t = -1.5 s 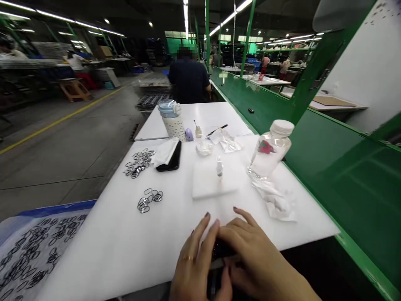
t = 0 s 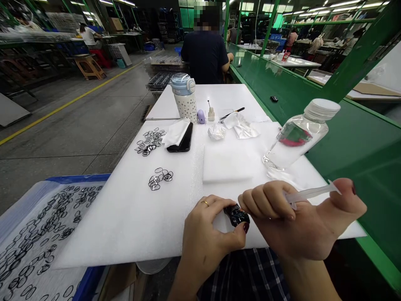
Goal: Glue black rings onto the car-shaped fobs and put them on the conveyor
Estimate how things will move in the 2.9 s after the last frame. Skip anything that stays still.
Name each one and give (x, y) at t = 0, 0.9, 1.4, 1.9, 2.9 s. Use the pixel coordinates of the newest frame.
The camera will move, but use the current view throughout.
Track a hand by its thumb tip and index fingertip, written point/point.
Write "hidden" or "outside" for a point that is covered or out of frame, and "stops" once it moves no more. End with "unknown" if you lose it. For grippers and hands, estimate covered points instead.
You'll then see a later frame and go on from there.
clear glue syringe: (293, 197) (291, 205) (292, 209) (317, 144) (233, 148)
white wiping cloth: (283, 177) (283, 177) (283, 177) (279, 194) (270, 239)
left hand: (237, 225)/(240, 211) (239, 224)/(239, 210) (240, 223)/(239, 208) (238, 224)/(239, 207) (263, 239)/(256, 216)
right hand: (352, 178)/(296, 215) (340, 189)/(293, 224) (345, 194)/(296, 227) (311, 110)/(271, 157) (305, 215)/(300, 228)

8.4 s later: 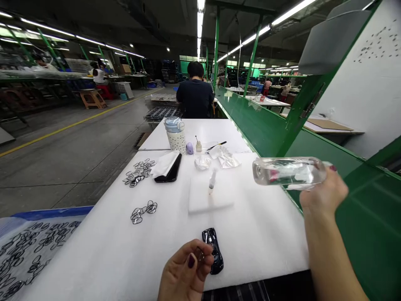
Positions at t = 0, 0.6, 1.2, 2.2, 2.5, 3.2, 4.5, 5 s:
white wiping cloth: (325, 171) (304, 164) (251, 242) (221, 246) (224, 258) (235, 251) (238, 251) (236, 256)
clear bottle with white cap: (289, 173) (263, 167) stops
thin black ring: (200, 256) (198, 261) (199, 260) (199, 260) (198, 261) (215, 254) hidden hidden
left hand: (201, 250)/(200, 247) (197, 257)/(203, 255) (194, 255)/(203, 254) (200, 259)/(200, 253) (199, 260)/(199, 255) (215, 258)/(217, 244) (213, 265)/(218, 235) (213, 269)/(222, 235)
right hand: (322, 164)/(316, 160) (303, 154)/(300, 159) (254, 209)/(259, 221) (216, 255)/(211, 254) (226, 257)/(219, 260) (228, 253)/(224, 256) (231, 249)/(228, 252) (230, 262)/(222, 255)

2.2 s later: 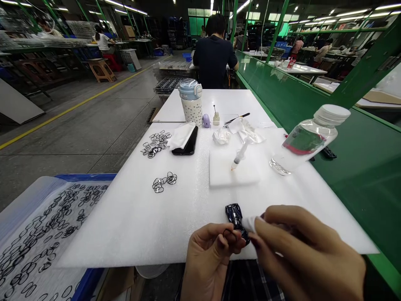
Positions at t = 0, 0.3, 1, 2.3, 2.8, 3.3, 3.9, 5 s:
white wiping cloth: (252, 224) (256, 236) (262, 225) (265, 228) (261, 231) (287, 187) stops
black car-shaped fob: (328, 153) (328, 153) (328, 153) (328, 153) (328, 153) (328, 153) (328, 153) (349, 182)
thin black ring: (229, 237) (228, 237) (240, 228) hidden hidden hidden hidden hidden
left hand: (231, 236)/(229, 228) (230, 237)/(227, 230) (240, 232)/(241, 219) (236, 237)/(242, 211) (235, 240)/(245, 211) (240, 236)/(241, 210) (229, 207)/(230, 193) (239, 225)/(239, 203)
right hand: (254, 236)/(246, 234) (264, 238)/(254, 240) (253, 229)/(248, 231) (257, 226)/(254, 228) (256, 238)/(248, 231) (270, 228)/(261, 219) (240, 235)/(239, 208) (343, 194)/(351, 171)

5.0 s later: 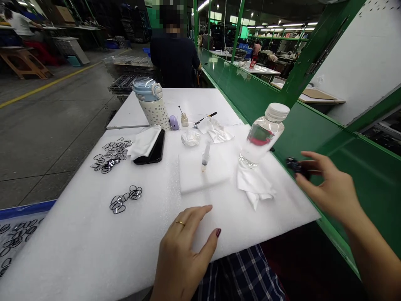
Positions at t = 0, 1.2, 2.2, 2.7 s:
clear glue syringe: (206, 155) (216, 159) (258, 204) (258, 207)
black car-shaped fob: (297, 168) (209, 237) (210, 227) (212, 227)
left hand: (213, 228)/(211, 207) (226, 239)/(221, 214) (225, 230)/(223, 216) (226, 230)/(223, 215)
right hand: (295, 179)/(298, 159) (204, 167)/(196, 174) (288, 191)/(260, 223) (294, 192)/(259, 226)

